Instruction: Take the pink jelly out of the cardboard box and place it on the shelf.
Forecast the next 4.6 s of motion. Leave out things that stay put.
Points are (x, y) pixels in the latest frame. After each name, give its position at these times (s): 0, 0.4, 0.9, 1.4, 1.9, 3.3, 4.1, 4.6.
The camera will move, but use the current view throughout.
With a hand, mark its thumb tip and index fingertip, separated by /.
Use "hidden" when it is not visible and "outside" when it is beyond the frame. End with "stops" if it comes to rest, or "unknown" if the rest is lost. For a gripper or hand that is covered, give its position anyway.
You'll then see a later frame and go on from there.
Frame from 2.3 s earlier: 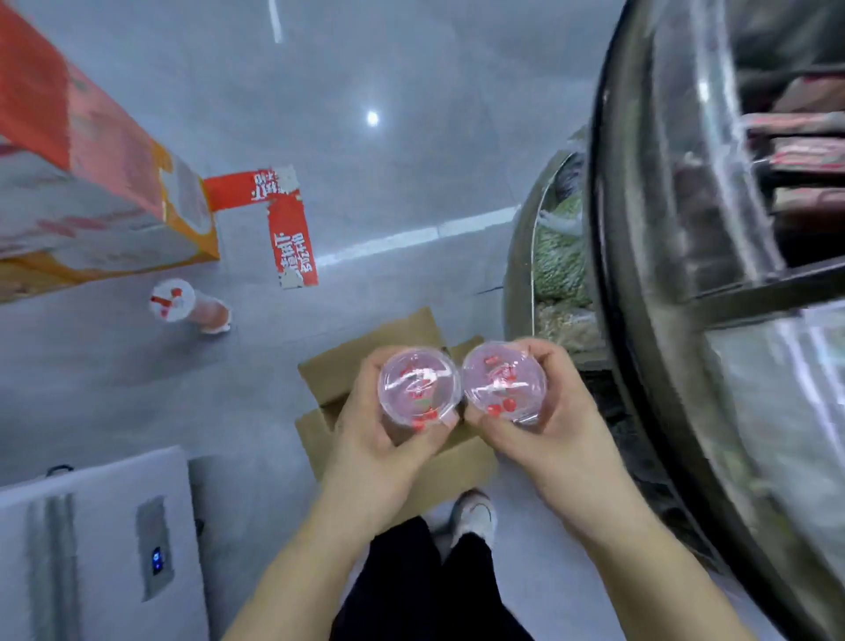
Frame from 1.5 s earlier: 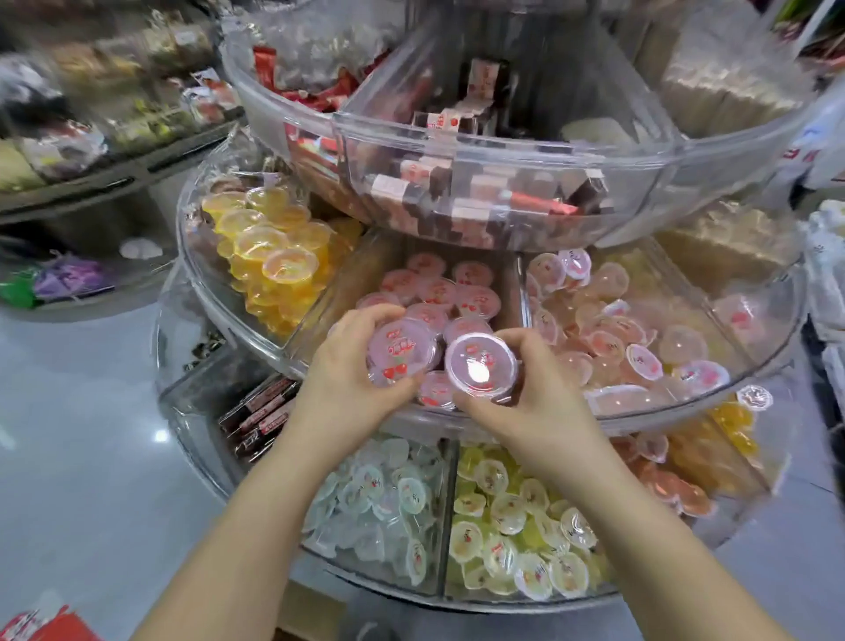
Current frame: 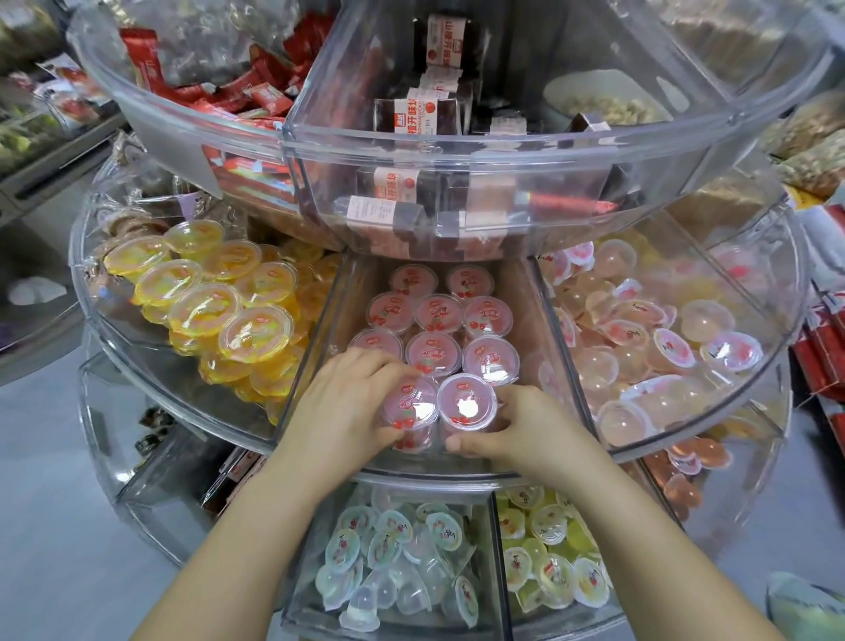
pink jelly cup: hidden hidden hidden hidden hidden outside (450, 428) (455, 436)
pink jelly cup: hidden hidden hidden hidden hidden outside (544, 407) (524, 412)
left hand: (402, 438)/(413, 376) (408, 434)/(399, 376) outside outside outside outside (501, 465)/(458, 394) (490, 477)/(473, 410)
right hand: (439, 440)/(460, 416) (468, 443)/(491, 405) outside outside outside outside (517, 430)/(508, 357) (518, 428)/(505, 371)

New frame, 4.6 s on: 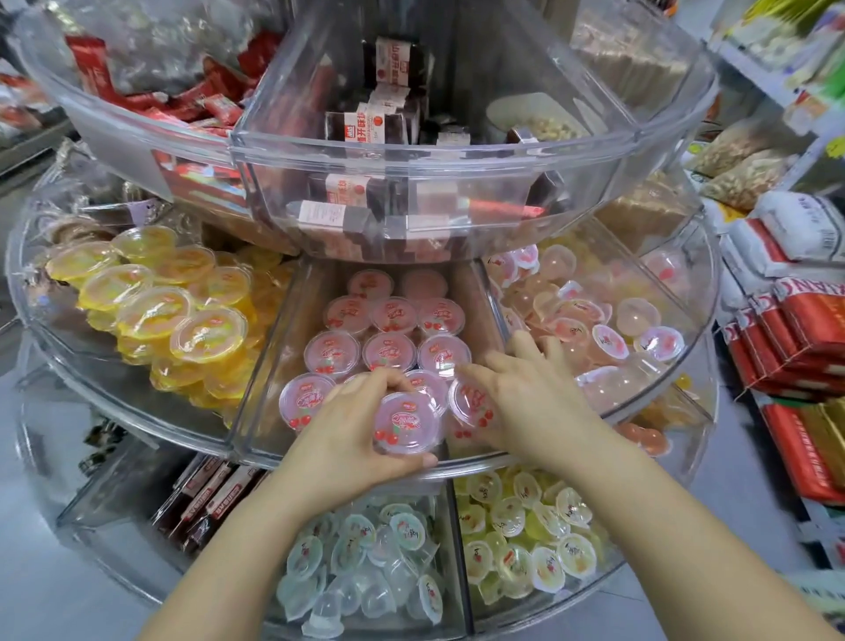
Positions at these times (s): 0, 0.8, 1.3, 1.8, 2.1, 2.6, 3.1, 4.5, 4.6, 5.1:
pink jelly cup: (407, 424) (372, 352) (370, 306) (332, 317) stops
pink jelly cup: hidden hidden hidden hidden hidden hidden hidden outside outside (326, 414)
pink jelly cup: hidden hidden hidden hidden hidden hidden outside outside (330, 629) (457, 363)
left hand: (440, 463)/(424, 400) (420, 385)/(383, 320) (356, 377)/(339, 329) (341, 399)/(347, 378) (273, 412)/(285, 399) outside outside outside outside (360, 452)/(341, 370)
right hand: (470, 419)/(457, 367) (411, 399)/(396, 331) (356, 339)/(362, 303) (317, 362)/(323, 307) (333, 378)/(356, 312) outside outside outside outside/(282, 623) (410, 393)/(436, 330)

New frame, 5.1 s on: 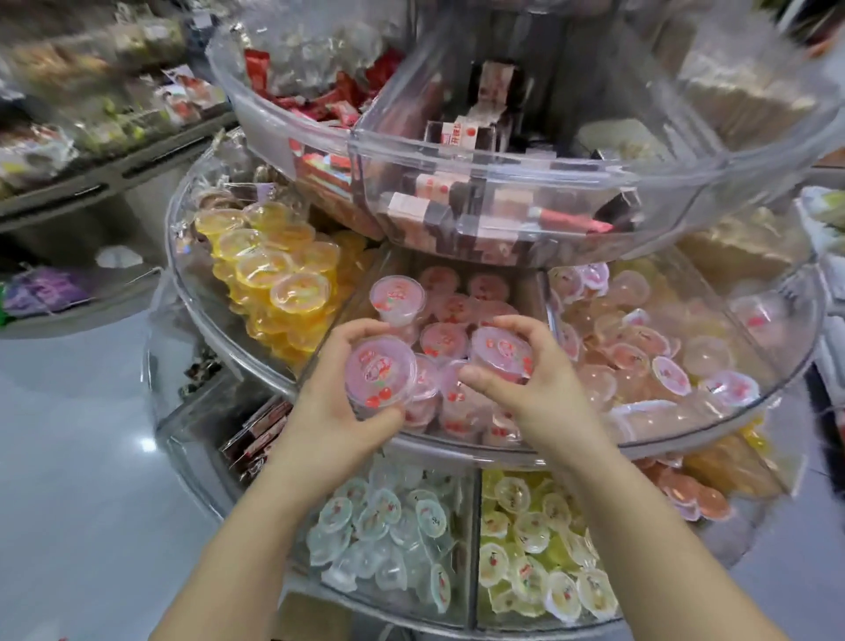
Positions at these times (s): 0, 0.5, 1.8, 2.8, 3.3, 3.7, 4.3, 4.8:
pink jelly cup: (380, 371) (381, 330) (452, 304) stops
pink jelly cup: (502, 352) (448, 309) (501, 318) hidden hidden hidden hidden hidden
pink jelly cup: hidden hidden hidden hidden hidden hidden outside (148, 634)
pink jelly cup: hidden hidden hidden hidden outside outside outside (269, 558)
left hand: (402, 409)/(400, 333) (409, 358)/(404, 296) (438, 325)/(458, 301) outside outside outside outside outside/(161, 580)
right hand: (454, 370)/(489, 320) (432, 329)/(449, 284) (488, 342)/(507, 289) outside outside outside outside (238, 620)/(225, 573)

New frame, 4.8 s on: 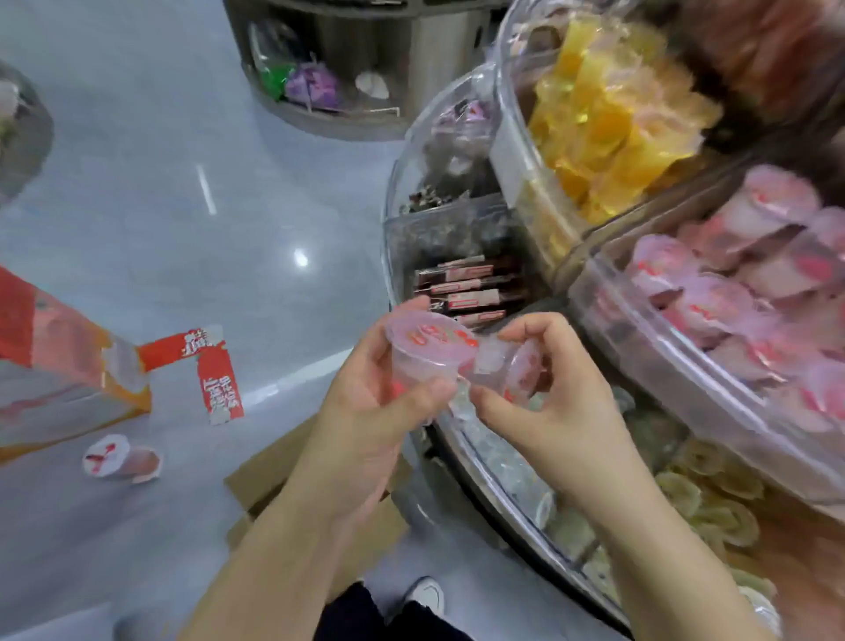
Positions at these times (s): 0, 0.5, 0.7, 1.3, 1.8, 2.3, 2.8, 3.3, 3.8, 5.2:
pink jelly cup: (430, 346) (777, 207) (788, 214) (715, 218) (719, 216) (725, 210) (730, 202) stops
pink jelly cup: (507, 369) outside outside (772, 271) (780, 274) (794, 264) (807, 257) stops
pink jelly cup: (294, 490) (294, 490) (294, 490) (294, 490) (294, 490) (294, 490) (294, 490) (294, 490) (304, 480) outside
pink jelly cup: hidden hidden hidden hidden hidden hidden hidden (343, 474) hidden outside
left hand: (452, 392)/(436, 316) (821, 270)/(803, 138) outside/(817, 188) (682, 257)/(760, 199) (669, 241)/(745, 213) (686, 250)/(762, 194) (420, 317)/(428, 297) (298, 517)/(293, 516) (306, 478)/(310, 473) outside
right hand: (468, 396)/(491, 349) outside (791, 331)/outside (719, 295)/(821, 267) (726, 300)/(787, 264) (729, 290)/(804, 262) (451, 354)/(455, 335) (349, 492)/(349, 490) (359, 488)/(361, 485) outside

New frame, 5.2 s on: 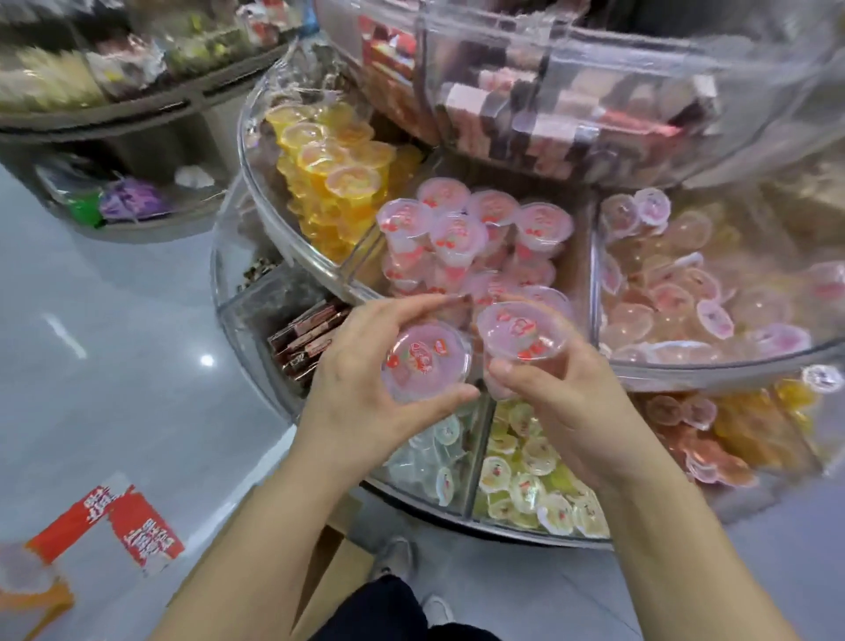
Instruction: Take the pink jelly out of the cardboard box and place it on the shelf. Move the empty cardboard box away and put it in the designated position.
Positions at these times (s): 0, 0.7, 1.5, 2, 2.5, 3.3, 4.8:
brown cardboard box: (330, 575) (330, 575) (330, 575) (330, 575) (330, 575) (330, 575) (98, 446)
pink jelly cup: (426, 361) (527, 229) (512, 255) (508, 255) (510, 250) hidden hidden
pink jelly cup: (520, 333) (587, 264) (570, 270) (567, 271) (568, 266) hidden hidden
left hand: (487, 393)/(450, 295) (565, 269)/(543, 216) (478, 287)/(512, 242) (483, 286)/(502, 243) (499, 289)/(501, 239) (168, 577)/(169, 562) outside
right hand: (488, 368)/(487, 303) (548, 279)/(589, 236) (550, 295)/(577, 237) (541, 293)/(571, 237) (533, 291)/(581, 228) (234, 511)/(226, 505) (122, 392)/(112, 374)

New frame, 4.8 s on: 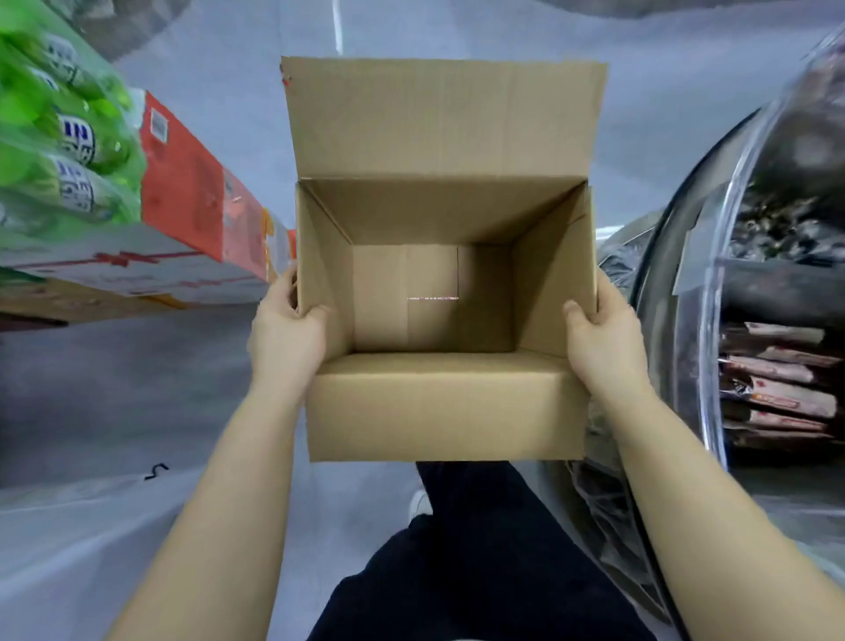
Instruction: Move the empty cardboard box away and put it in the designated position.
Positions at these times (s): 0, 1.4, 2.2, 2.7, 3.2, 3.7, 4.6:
brown cardboard box: (444, 275) outside outside outside outside outside outside
left hand: (322, 311)/(315, 265) outside outside outside outside outside outside
right hand: (573, 301)/(568, 262) outside outside outside outside outside outside

